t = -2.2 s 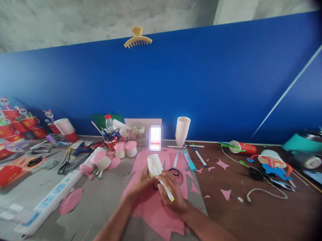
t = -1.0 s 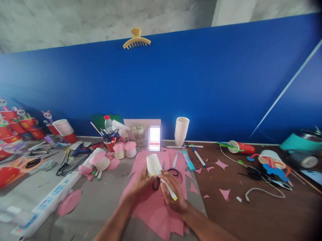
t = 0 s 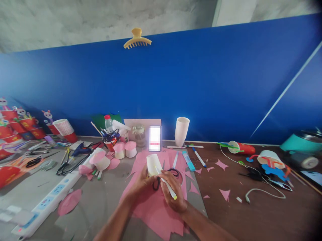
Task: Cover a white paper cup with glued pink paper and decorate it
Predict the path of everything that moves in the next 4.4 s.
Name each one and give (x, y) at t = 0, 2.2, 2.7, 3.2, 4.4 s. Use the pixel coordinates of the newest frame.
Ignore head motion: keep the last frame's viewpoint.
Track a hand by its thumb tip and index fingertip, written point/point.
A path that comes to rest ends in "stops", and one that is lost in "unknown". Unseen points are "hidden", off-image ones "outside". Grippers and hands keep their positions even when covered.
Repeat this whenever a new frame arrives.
right hand: (164, 182)/(158, 176) (160, 184)/(155, 177) (161, 185)/(155, 177) stops

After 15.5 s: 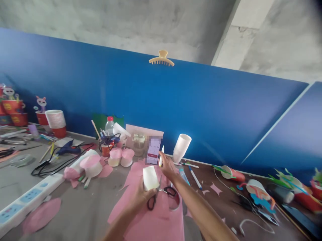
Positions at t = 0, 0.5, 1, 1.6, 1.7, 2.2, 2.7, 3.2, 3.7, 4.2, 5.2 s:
white marker with yellow end: (162, 157) (169, 162) (178, 198) (172, 208) (172, 208) (171, 206) (173, 208) (172, 208) (171, 211) stops
left hand: (157, 188)/(154, 182) (158, 188)/(154, 181) (163, 191)/(158, 189) (163, 192)/(156, 183) (163, 192)/(155, 184) (162, 192)/(156, 186) (164, 192)/(157, 186) (162, 192)/(156, 186) stops
right hand: (160, 159)/(156, 153) (165, 163)/(163, 155) (178, 197)/(166, 188) (166, 205)/(163, 194) (166, 205)/(163, 194) (165, 203)/(163, 192) (167, 204)/(164, 193) (166, 204)/(163, 194) (164, 207)/(161, 196) (165, 205)/(161, 195) (167, 207)/(164, 193)

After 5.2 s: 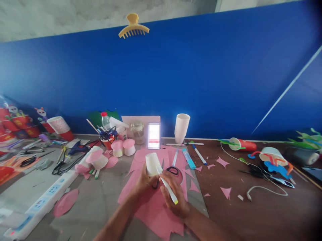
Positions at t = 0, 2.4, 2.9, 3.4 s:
white marker with yellow end: (169, 189) (165, 183) (166, 181) (169, 178)
right hand: (164, 186)/(160, 175) (162, 186)/(158, 173) (163, 184)/(159, 171) (165, 180)/(162, 168)

